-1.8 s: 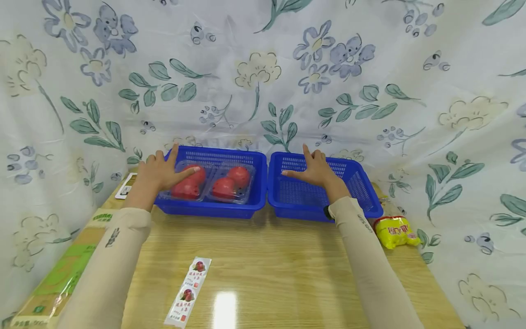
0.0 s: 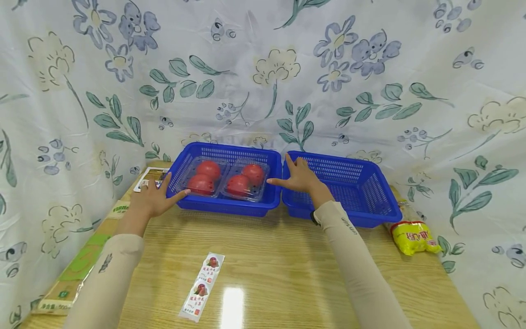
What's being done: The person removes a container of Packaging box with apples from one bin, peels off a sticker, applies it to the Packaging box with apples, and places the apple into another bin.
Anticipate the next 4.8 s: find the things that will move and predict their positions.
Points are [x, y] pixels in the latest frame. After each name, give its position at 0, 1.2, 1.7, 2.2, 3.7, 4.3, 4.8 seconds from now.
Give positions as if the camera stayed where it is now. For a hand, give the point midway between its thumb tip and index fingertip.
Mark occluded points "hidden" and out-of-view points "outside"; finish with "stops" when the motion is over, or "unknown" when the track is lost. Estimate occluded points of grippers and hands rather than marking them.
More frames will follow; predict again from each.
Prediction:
right hand: [273, 167] [222, 179] [214, 181] [211, 186] [207, 185] [206, 180] [205, 175]

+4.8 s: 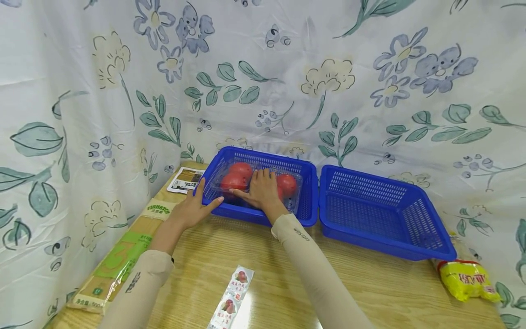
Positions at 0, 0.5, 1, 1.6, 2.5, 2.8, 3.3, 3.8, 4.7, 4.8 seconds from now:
clear plastic box of apples: [236, 179] [233, 179] [233, 178] [235, 177] [237, 177] [238, 174] [247, 171] [254, 178] [266, 194] [268, 196]
right hand: [240, 182] [237, 177] [235, 172] [236, 171] [239, 172] [242, 170] [254, 168] [265, 173] [283, 188] [285, 190]

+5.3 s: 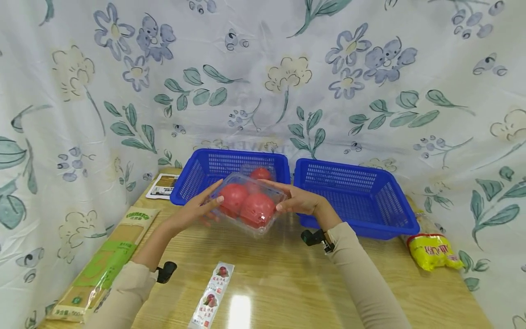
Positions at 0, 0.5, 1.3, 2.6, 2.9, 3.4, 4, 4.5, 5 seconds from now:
clear plastic box of apples: [247, 204] [254, 214] [257, 219] [274, 248] [275, 249] [275, 249] [276, 244] stops
left hand: [217, 190] [228, 203] [230, 213] [247, 246] [248, 248] [249, 248] [250, 242] unknown
right hand: [261, 194] [270, 201] [286, 205] [290, 247] [291, 249] [291, 249] [291, 243] stops

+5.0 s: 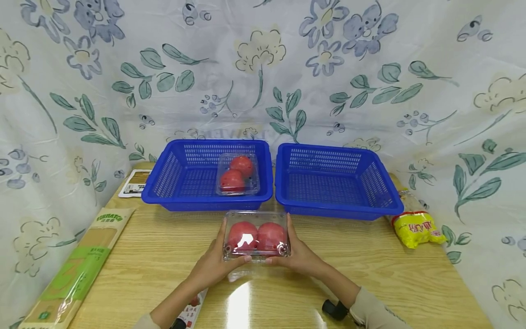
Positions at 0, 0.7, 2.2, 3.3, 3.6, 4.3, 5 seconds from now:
white sticker backing strip: [194, 307] [194, 307] [195, 291] [202, 281] [217, 276] [244, 273] [266, 251]
apple label sticker: [191, 311] [191, 311] [183, 305] [192, 300] [206, 293] [233, 295] [253, 265]
left hand: [231, 236] [200, 258] [193, 288] [204, 281] [217, 275] [245, 274] [239, 286]
right hand: [274, 235] [274, 239] [277, 239] [273, 232] [245, 259] [232, 281] [249, 252]

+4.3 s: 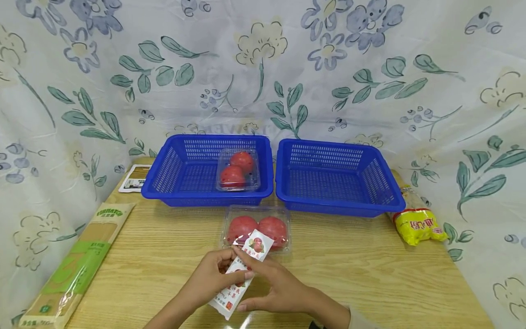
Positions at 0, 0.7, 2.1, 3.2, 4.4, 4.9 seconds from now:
white sticker backing strip: [242, 273] [259, 250] [243, 241] [244, 254] [242, 258] [227, 255]
apple label sticker: [232, 292] [252, 262] [245, 256] [245, 266] [250, 256] [262, 245]
left hand: [245, 271] [238, 283] [242, 281] [232, 255] [228, 258] [213, 255]
right hand: [232, 277] [248, 249] [235, 265] [239, 276] [245, 263] [257, 253]

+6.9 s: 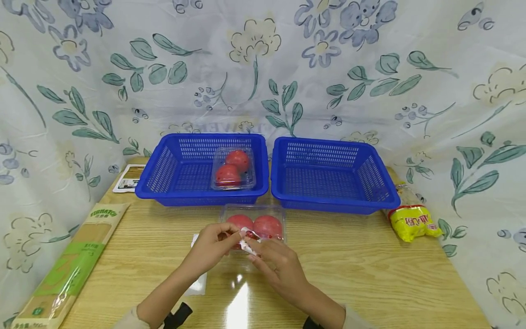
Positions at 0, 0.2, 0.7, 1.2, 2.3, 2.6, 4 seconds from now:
apple label sticker: [247, 241] [251, 244] [249, 226] [250, 222] [252, 222] [253, 223] [252, 227]
left hand: [240, 237] [240, 234] [237, 219] [241, 214] [244, 218] stops
right hand: [243, 250] [245, 249] [257, 229] [249, 235] [251, 234] [251, 234] [251, 225]

